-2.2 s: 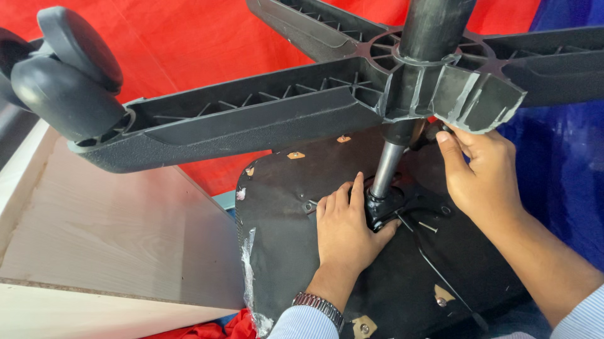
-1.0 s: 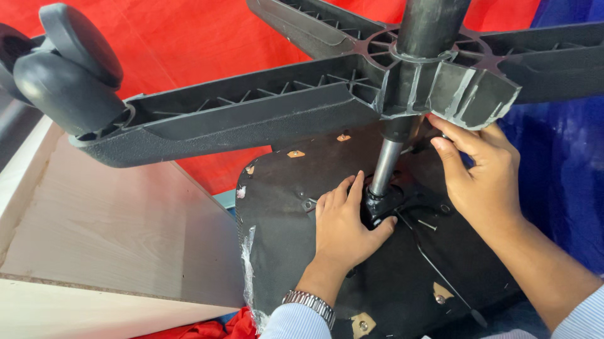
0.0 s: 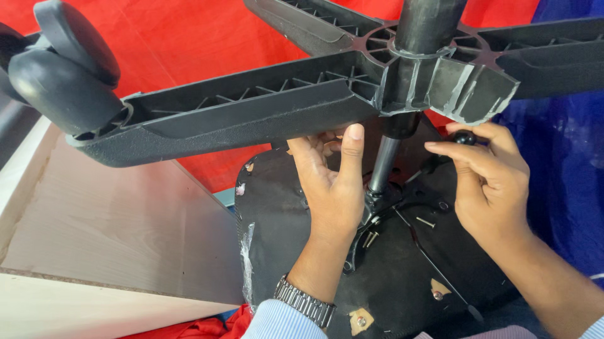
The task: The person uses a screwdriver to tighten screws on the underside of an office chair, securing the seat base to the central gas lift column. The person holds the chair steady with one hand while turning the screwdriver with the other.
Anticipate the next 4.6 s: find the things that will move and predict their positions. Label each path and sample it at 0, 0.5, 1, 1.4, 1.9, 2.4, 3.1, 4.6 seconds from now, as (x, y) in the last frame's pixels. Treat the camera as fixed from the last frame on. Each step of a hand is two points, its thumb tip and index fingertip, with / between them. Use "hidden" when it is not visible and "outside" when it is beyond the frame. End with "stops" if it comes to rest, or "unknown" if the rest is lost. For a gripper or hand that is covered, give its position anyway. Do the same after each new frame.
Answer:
black-handled screwdriver: (437, 160) (437, 154) (431, 138) (426, 131) (425, 127) (422, 128) (413, 131) (420, 130)
left hand: (361, 130)/(327, 110) (366, 133)/(338, 116) (372, 133)/(353, 120) (385, 163)/(342, 137) (402, 200)/(363, 163) (397, 199)/(365, 167) stops
right hand: (455, 149)/(434, 147) (450, 144)/(443, 135) (454, 137)/(456, 124) (442, 127)/(442, 118) (439, 125)/(439, 117) (435, 125)/(435, 117) (423, 124)/(425, 110) (429, 125)/(434, 101)

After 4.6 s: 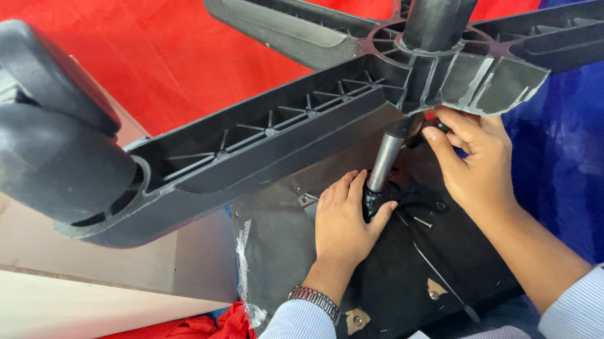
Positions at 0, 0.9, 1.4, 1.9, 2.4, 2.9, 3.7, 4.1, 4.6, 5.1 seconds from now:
black-handled screwdriver: (419, 137) (415, 136) (421, 137) (437, 141) (426, 166) (423, 166) (415, 169) (419, 165) (447, 147) (446, 154)
black wheeled chair base with gas lift column: (425, 71) (425, 71) (425, 71) (425, 71) (425, 71) (417, 72) (414, 80) (408, 78) (403, 76) (407, 72)
left hand: (394, 206)/(362, 172) (392, 204)/(360, 172) (394, 203)/(361, 171) (395, 203)/(363, 170) (369, 182)/(354, 148) (332, 163)/(343, 135) (326, 117)/(339, 111) (346, 128)/(339, 111) (389, 187)/(374, 177) (387, 186)/(375, 176)
right hand: (429, 132)/(434, 107) (427, 135)/(425, 113) (422, 145)/(419, 116) (472, 144)/(473, 130) (471, 168)/(469, 159) (465, 168)/(462, 158) (468, 168)/(462, 160) (471, 165)/(465, 160) (485, 145)/(488, 133) (486, 146)/(486, 133)

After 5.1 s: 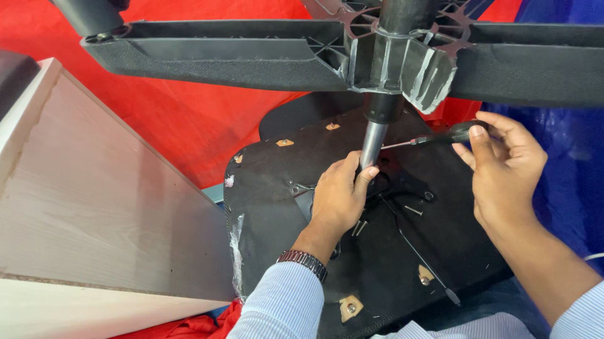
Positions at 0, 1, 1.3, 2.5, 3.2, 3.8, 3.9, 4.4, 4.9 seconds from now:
black-handled screwdriver: (434, 138) (423, 131) (417, 133) (398, 129) (395, 130) (393, 130) (393, 130) (394, 130) (399, 131)
right hand: (472, 130)/(473, 117) (446, 124)/(449, 104) (436, 128)/(439, 108) (416, 120)/(414, 115) (422, 112)/(419, 110) (420, 120)/(418, 110) (419, 118)/(413, 109) (417, 119)/(414, 114) (432, 129)/(434, 113)

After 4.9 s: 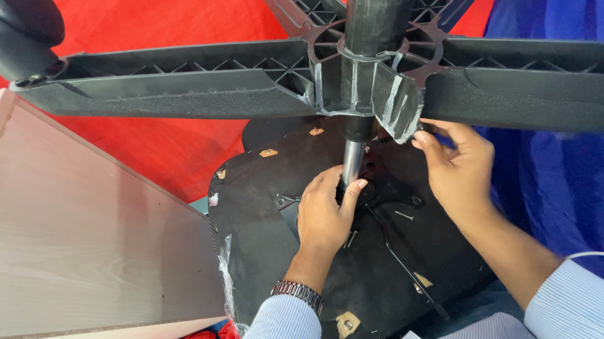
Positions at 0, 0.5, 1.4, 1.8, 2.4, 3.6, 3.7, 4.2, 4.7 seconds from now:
black-handled screwdriver: (385, 137) (433, 137) (414, 138) (409, 139) (416, 148) (412, 159) (412, 159) (415, 156) (433, 134)
left hand: (365, 179)/(349, 172) (370, 186)/(346, 168) (366, 173)/(359, 165) (359, 173)/(355, 171) (362, 170)/(350, 180) stops
right hand: (420, 133)/(420, 116) (468, 152)/(456, 147) (456, 153)/(439, 154) (454, 154)/(441, 156) (466, 151)/(443, 156) (455, 151)/(442, 156) (455, 151)/(441, 156) (470, 146)/(463, 151) (453, 133)/(463, 112)

